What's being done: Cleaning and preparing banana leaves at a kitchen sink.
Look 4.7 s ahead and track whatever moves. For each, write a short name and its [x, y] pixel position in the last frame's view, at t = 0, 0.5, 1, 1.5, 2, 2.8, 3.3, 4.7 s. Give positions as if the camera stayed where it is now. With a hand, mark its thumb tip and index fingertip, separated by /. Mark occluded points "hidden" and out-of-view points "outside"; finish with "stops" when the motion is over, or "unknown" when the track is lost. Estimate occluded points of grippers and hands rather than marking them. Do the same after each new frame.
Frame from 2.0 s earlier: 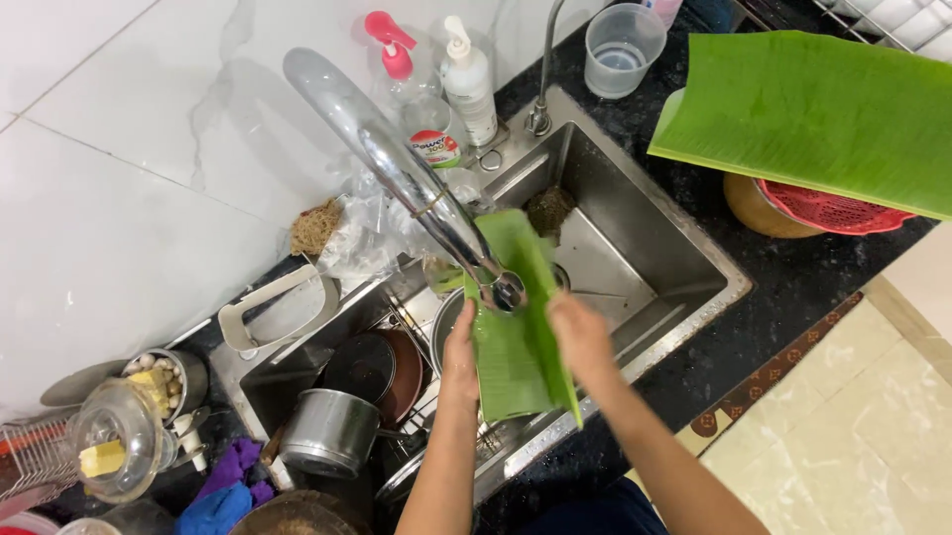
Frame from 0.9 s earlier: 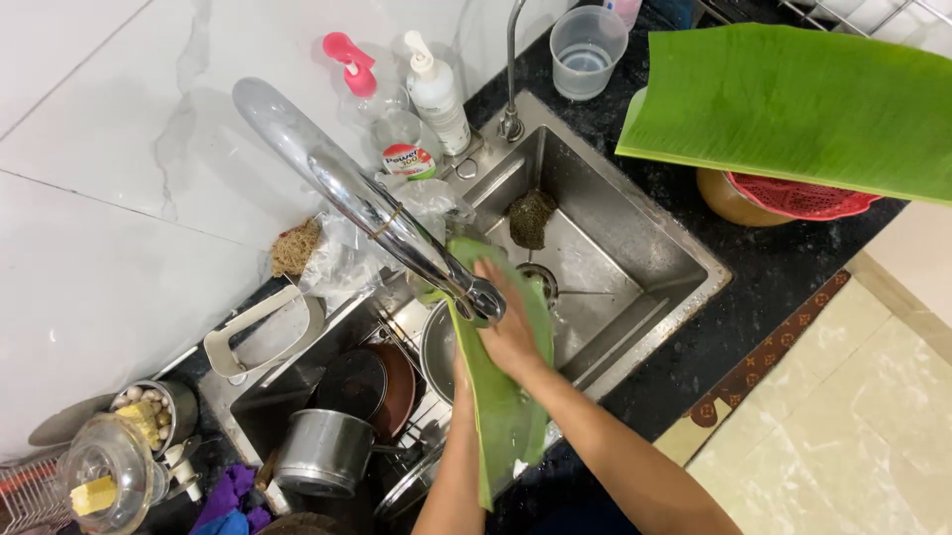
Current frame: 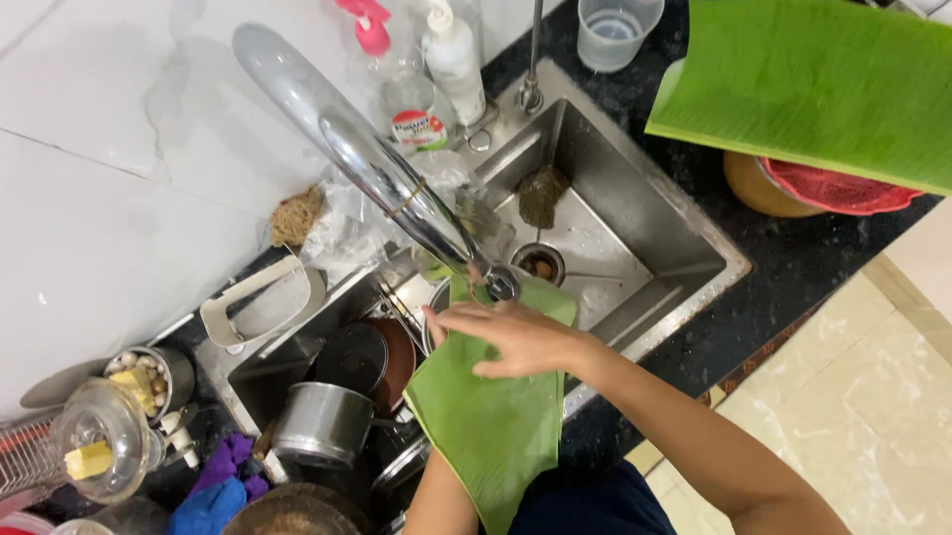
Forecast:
banana leaf piece with yellow rib: [491, 404] [521, 364] [594, 202] [527, 364] [447, 322] [521, 296] [502, 333] [475, 347]
pale banana leaf piece: hidden [463, 316] [498, 333] hidden hidden [490, 400] hidden hidden
left hand: [451, 334]/[489, 315] [446, 308]/[471, 295] [445, 309]/[471, 288] [464, 314]/[480, 299] [424, 284]/[449, 268] [440, 305]/[457, 278] [427, 317]/[435, 284] [439, 298]/[448, 263]
right hand: [475, 359]/[439, 307] [507, 322]/[505, 310] [587, 300]/[579, 295] [494, 314]/[497, 307] [444, 319]/[437, 275] [438, 304]/[429, 279] [422, 326]/[412, 287] [434, 336]/[429, 296]

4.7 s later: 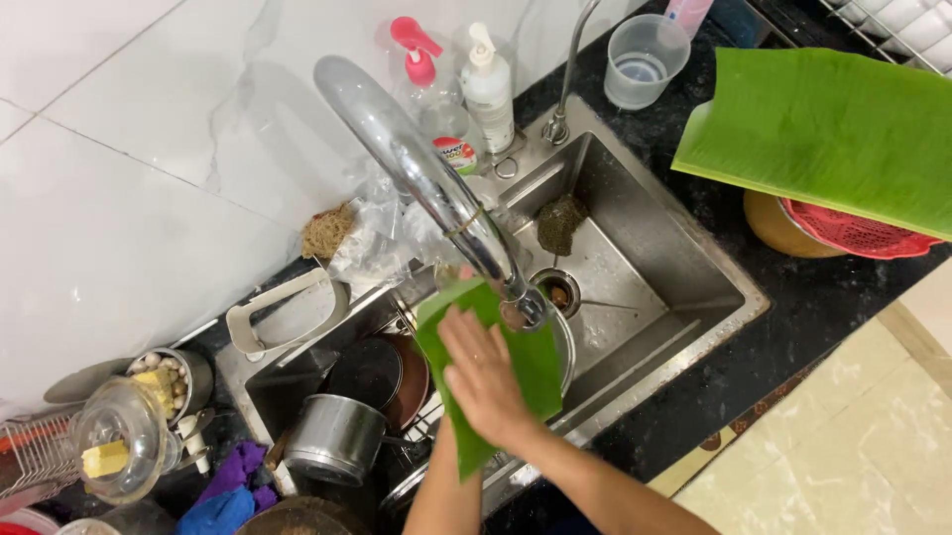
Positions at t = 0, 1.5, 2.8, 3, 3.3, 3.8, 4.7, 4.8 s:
banana leaf piece with yellow rib: [498, 364] [505, 359] [514, 311] [526, 308] [553, 282] [672, 251] [475, 291] [455, 303]
pale banana leaf piece: hidden [479, 426] [484, 410] [493, 429] [505, 362] [523, 316] [514, 350] [501, 328]
left hand: [466, 314]/[475, 280] [499, 312]/[515, 298] [480, 300]/[490, 293] [473, 295]/[488, 293] [454, 280]/[480, 277] [486, 279]/[509, 276] [425, 336]/[416, 323] [416, 335]/[401, 319]
right hand: [460, 350]/[456, 310] [519, 322]/[531, 273] [568, 305]/[594, 271] [565, 313]/[566, 292] [609, 282]/[603, 281] [702, 266]/[699, 253] [520, 338]/[544, 337] [518, 335]/[542, 330]

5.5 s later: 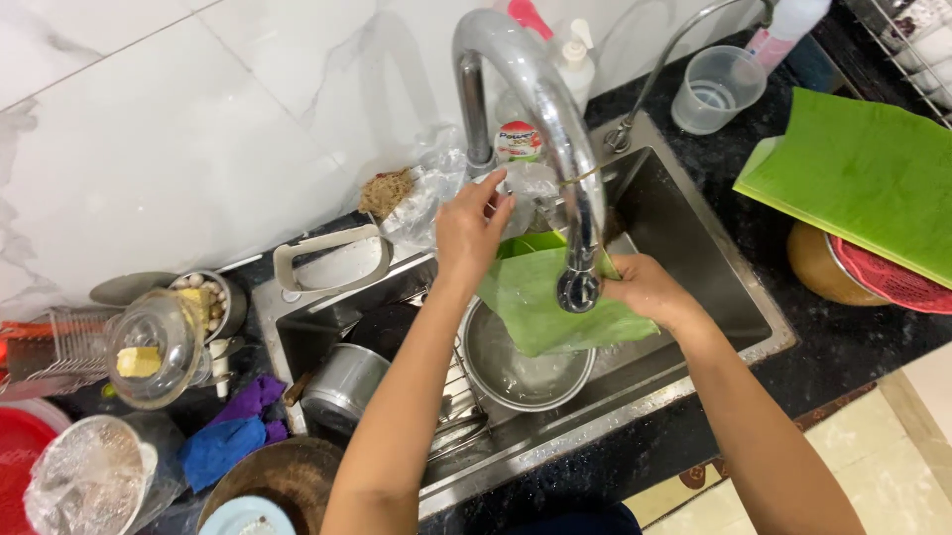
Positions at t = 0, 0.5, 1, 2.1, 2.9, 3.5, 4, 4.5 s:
banana leaf piece with yellow rib: [535, 245] [829, 132] hidden [607, 292] [610, 277] [518, 302] [462, 293] [461, 318]
pale banana leaf piece: [553, 305] [735, 161] [875, 131] [612, 378] [394, 377] [479, 369] [455, 321] [450, 327]
chrome gooseneck faucet: [547, 111] [557, 99] [557, 100] [598, 29] stops
left hand: [510, 201]/[504, 179] [531, 170]/[526, 153] [513, 202]/[514, 185] [564, 309]/[574, 300] [368, 323]/[366, 297] [462, 303]/[469, 308] [448, 286]/[467, 301] [423, 281]/[443, 292]
right hand: [590, 287]/[584, 283] [756, 265]/[762, 252] [867, 233]/[879, 223] [619, 329]/[619, 325] [631, 288]/[641, 282] [493, 324]/[495, 269] [462, 392]/[450, 351] [514, 422]/[511, 412]

